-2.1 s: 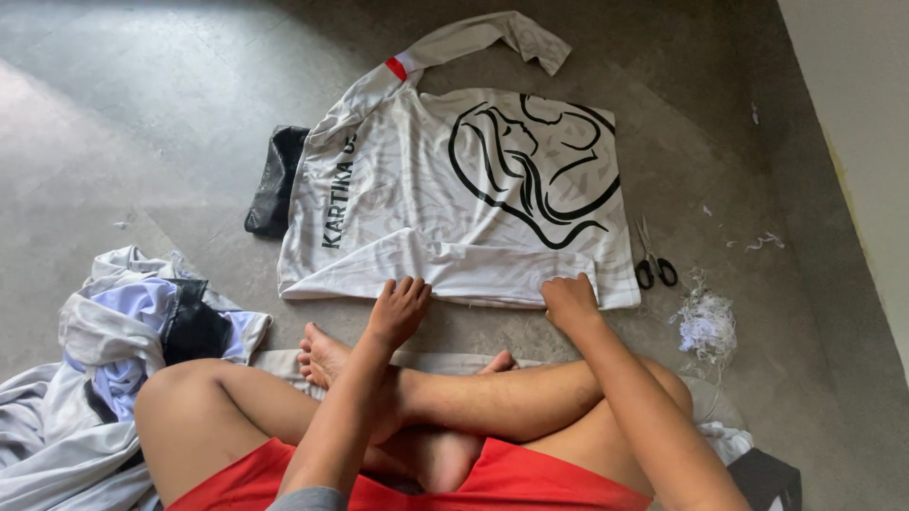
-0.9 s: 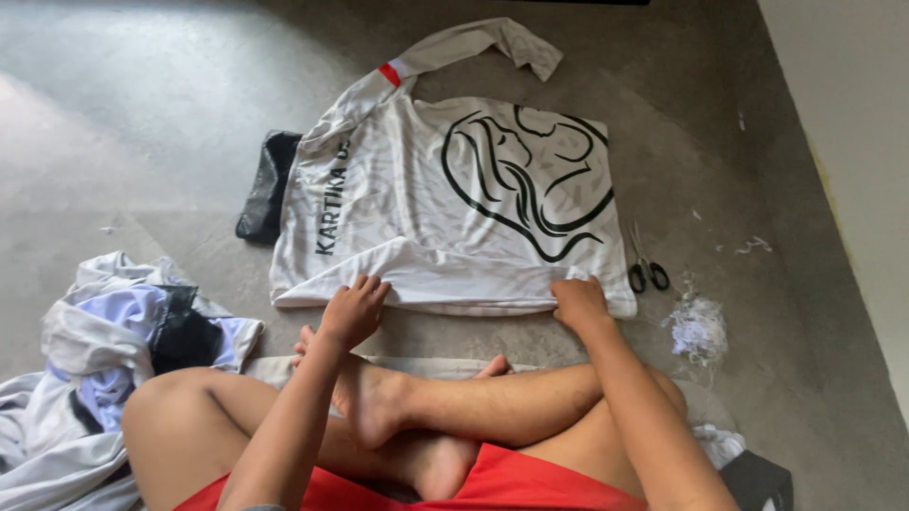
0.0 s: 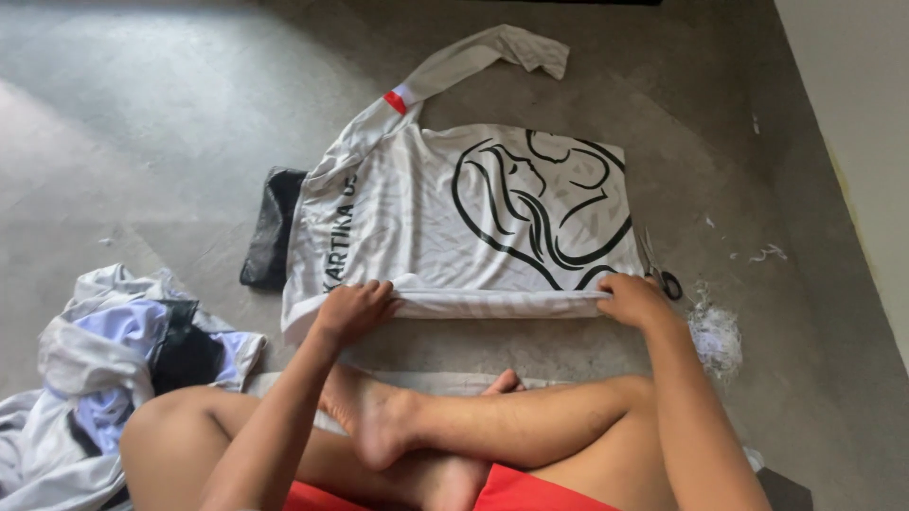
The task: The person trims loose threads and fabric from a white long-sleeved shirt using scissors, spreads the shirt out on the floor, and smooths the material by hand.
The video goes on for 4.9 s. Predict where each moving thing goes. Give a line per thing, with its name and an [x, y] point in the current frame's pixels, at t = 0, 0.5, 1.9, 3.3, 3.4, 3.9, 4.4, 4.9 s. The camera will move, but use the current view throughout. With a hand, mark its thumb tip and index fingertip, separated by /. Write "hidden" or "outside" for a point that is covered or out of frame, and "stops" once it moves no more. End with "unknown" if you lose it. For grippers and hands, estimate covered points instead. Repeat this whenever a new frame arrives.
left hand: [396, 305]/[382, 295] [374, 236]/[359, 217] [471, 298]/[464, 291] [538, 271]/[538, 264] [539, 272]/[538, 267] [566, 268]/[564, 265] [554, 260]/[555, 263] [627, 285]/[613, 275]
right hand: [594, 303]/[599, 295] [556, 251]/[558, 228] [599, 259]/[602, 243] [559, 265]/[558, 266] [561, 266]/[561, 269] [574, 267]/[570, 264] [563, 268]/[560, 266] [623, 276]/[620, 278]

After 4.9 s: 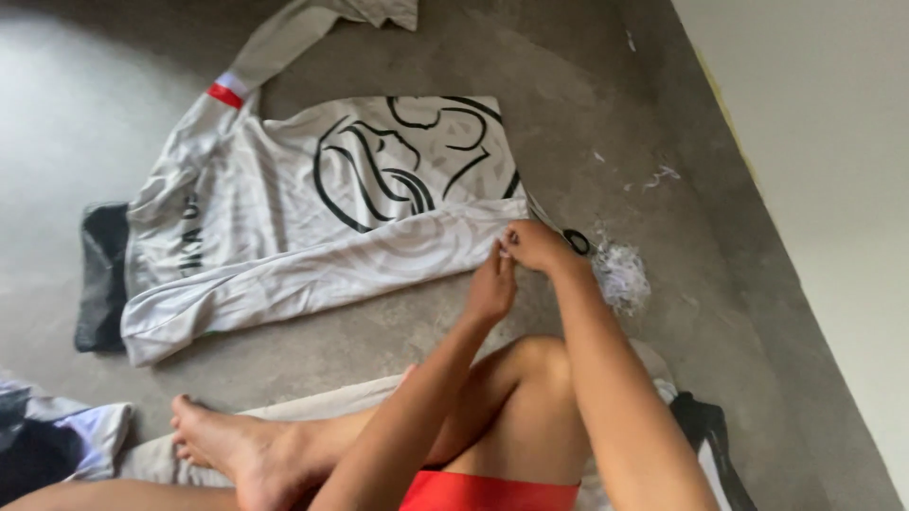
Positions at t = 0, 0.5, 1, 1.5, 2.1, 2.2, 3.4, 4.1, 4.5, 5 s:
white long-sleeved shirt with black print: [324, 216] [324, 216] [324, 216] [324, 216] [324, 216] [324, 216] [324, 216] [329, 217] [339, 229] [329, 235]
left hand: [505, 254]/[495, 244] [499, 279]/[508, 277] [389, 305]/[399, 297] [477, 311]/[487, 307] [433, 284]/[454, 283] [437, 285]/[457, 285] [529, 286]/[539, 288] [179, 313]/[157, 307] [178, 346]/[155, 333] [137, 354]/[127, 368]
right hand: [506, 242]/[506, 244] [558, 255]/[555, 256] [437, 316]/[432, 319] [526, 270]/[528, 275] [493, 309]/[481, 302] [500, 313]/[484, 304] [601, 296]/[606, 304] [443, 280]/[440, 270] [450, 299]/[448, 286] [342, 327]/[334, 313]

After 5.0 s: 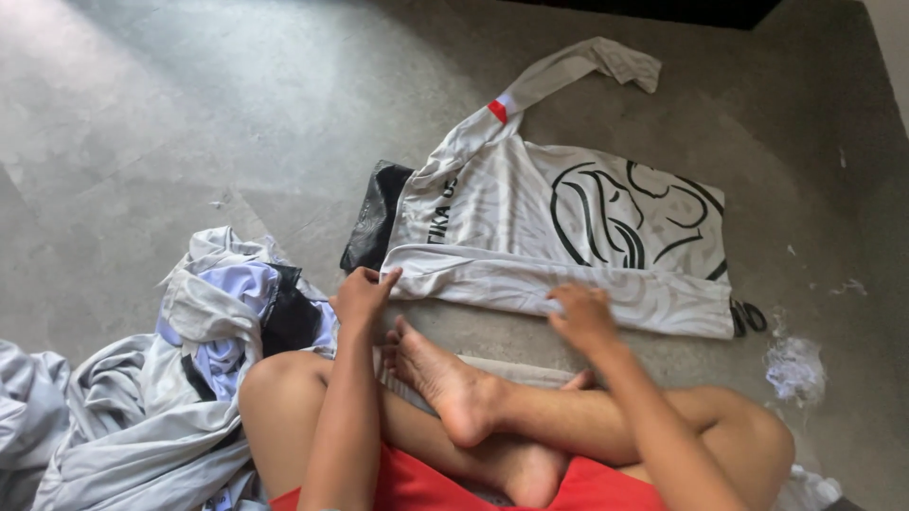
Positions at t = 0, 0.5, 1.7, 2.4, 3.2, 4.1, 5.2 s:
white long-sleeved shirt with black print: [557, 234] [556, 237] [547, 234] [552, 247] [552, 247] [529, 225] [525, 222]
left hand: [399, 271]/[379, 279] [391, 288]/[386, 286] [433, 282]/[422, 251] [487, 299]/[480, 271] [480, 207]/[465, 191] [472, 198]/[455, 165] [471, 191]/[460, 155]
right hand: [553, 312]/[547, 297] [475, 304]/[474, 299] [633, 305]/[647, 277] [578, 324]/[591, 324] [546, 262]/[541, 250] [446, 140]/[434, 127] [542, 83]/[543, 88]

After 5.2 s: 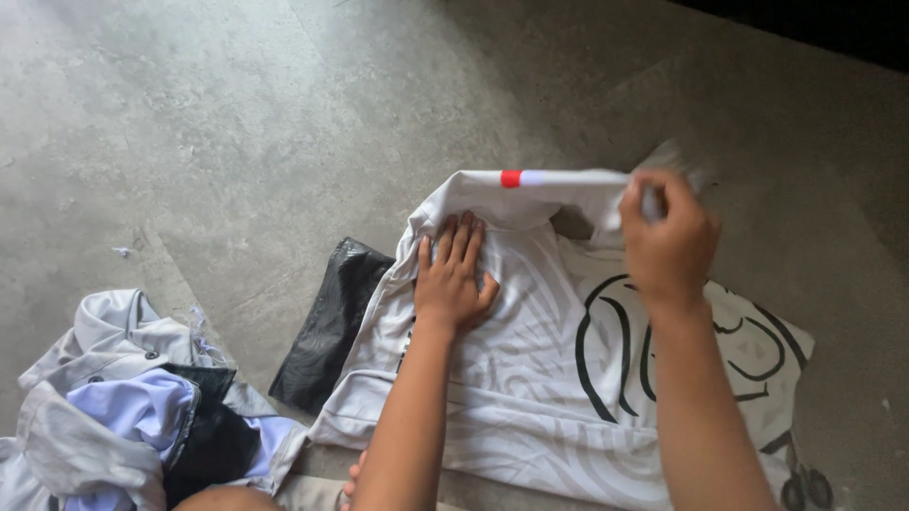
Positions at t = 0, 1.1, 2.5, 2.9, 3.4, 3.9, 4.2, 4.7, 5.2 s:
white long-sleeved shirt with black print: [557, 355] [574, 369] [587, 413] [582, 410] [583, 418] [578, 401] [581, 417] [587, 432] [591, 441]
left hand: [488, 280]/[480, 223] [477, 275]/[475, 247] outside/[479, 476] [493, 502]/[460, 461] outside/[467, 502] [473, 501]/[453, 459] [468, 501]/[446, 446] outside/[423, 451] outside
right hand: [634, 184]/[632, 190] [531, 311]/[539, 272] outside/[482, 502] [508, 502]/[505, 497] outside [502, 499]/[502, 494] outside outside outside

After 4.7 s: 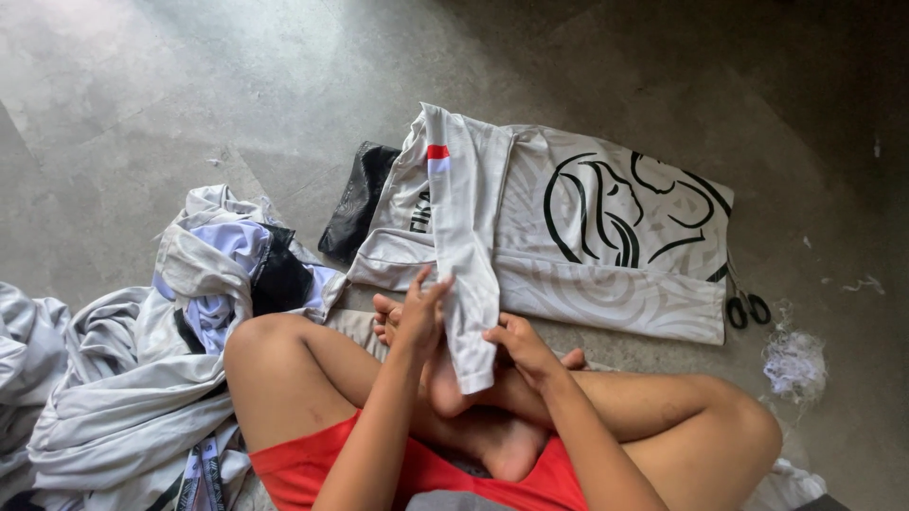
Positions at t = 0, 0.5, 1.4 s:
left hand: [456, 278]/[432, 264] [445, 326]/[437, 328] [442, 358]/[432, 322]
right hand: [479, 330]/[476, 324] [477, 339]/[474, 328] [457, 415]/[452, 370]

